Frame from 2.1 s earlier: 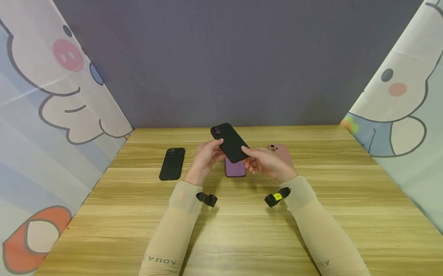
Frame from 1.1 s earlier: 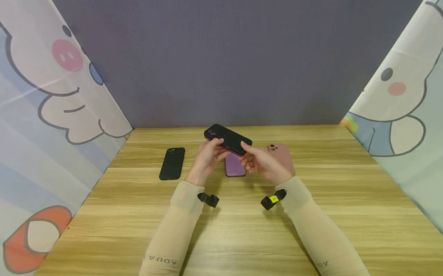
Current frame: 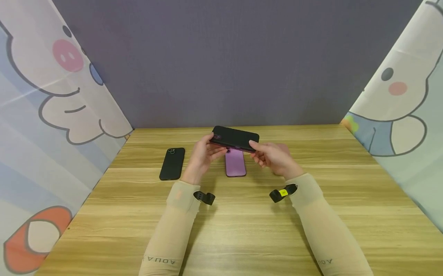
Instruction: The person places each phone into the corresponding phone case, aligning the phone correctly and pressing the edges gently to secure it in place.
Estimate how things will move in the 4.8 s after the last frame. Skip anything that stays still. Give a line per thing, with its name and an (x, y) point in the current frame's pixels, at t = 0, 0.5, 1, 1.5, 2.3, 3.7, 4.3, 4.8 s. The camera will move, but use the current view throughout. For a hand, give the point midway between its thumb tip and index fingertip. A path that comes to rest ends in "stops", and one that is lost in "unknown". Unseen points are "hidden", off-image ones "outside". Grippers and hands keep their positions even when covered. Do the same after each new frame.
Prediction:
right hand: (252, 151) (258, 144) stops

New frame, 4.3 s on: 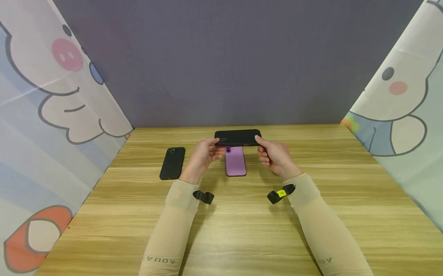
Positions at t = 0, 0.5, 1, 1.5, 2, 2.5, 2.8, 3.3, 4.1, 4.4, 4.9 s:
left hand: (219, 140) (219, 141) (219, 141) (219, 141) (218, 139) (217, 138) (219, 139) (218, 139) (230, 142) (229, 143) (229, 147)
right hand: (260, 145) (258, 145) (259, 145) (259, 144) (257, 143) (257, 137) (260, 136) (257, 142) (250, 142) stops

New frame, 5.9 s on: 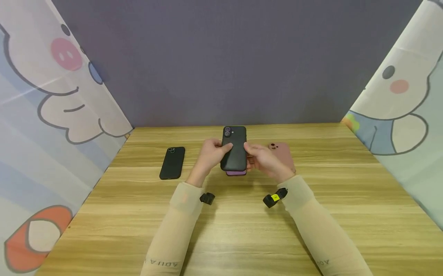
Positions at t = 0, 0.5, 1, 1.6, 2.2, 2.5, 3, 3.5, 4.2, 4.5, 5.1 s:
purple phone in a black case: (234, 148) (232, 152) (231, 154) (226, 154) (211, 153) (206, 152) (201, 151) (198, 155) (199, 159) stops
left hand: (231, 148) (234, 158) (236, 162) (231, 162) (215, 161) (210, 161) (204, 160) (201, 160) (201, 163) stops
right hand: (241, 149) (239, 155) (238, 157) (243, 158) (253, 157) (259, 156) (269, 153) (276, 156) stops

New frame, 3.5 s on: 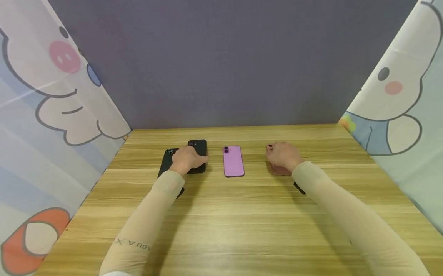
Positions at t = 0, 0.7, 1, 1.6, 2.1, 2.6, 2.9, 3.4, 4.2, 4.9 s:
left hand: (199, 161) (200, 164) (199, 164) (198, 164) (197, 164) (208, 160) (220, 163) (234, 163) stops

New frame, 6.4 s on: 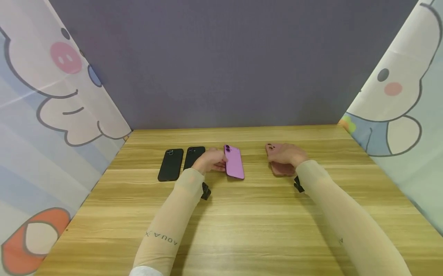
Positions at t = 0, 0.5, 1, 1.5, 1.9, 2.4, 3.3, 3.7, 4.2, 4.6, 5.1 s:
light purple phone: (234, 162) (235, 162) (237, 159) (236, 156) (237, 155) stops
pink phone case: (280, 159) (271, 158) (263, 157) (260, 155) (256, 152) (253, 152) (250, 152) (248, 152) (246, 153) stops
right hand: (276, 160) (267, 159) (262, 159) (259, 155) (255, 155) (252, 154) (248, 154) (246, 155) (245, 154) (248, 153) (249, 155)

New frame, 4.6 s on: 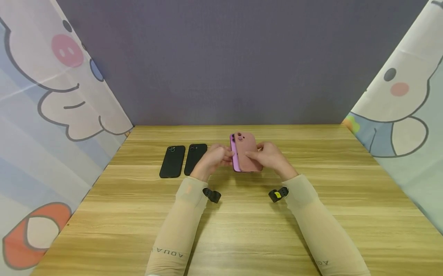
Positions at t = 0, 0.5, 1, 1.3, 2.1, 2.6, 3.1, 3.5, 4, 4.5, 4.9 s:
pink phone case: (248, 152) (246, 151) (247, 151) (247, 151) (245, 151) (244, 152) (247, 157) (248, 158) (247, 158) (241, 148) (237, 144)
left hand: (235, 154) (235, 154) (236, 154) (236, 152) (238, 151) (239, 152) (241, 156) (243, 157) (242, 156) (235, 147) (230, 145)
right hand: (251, 152) (251, 153) (252, 153) (251, 152) (249, 152) (253, 150) (258, 142) (260, 143) (259, 144) (252, 149) (244, 159)

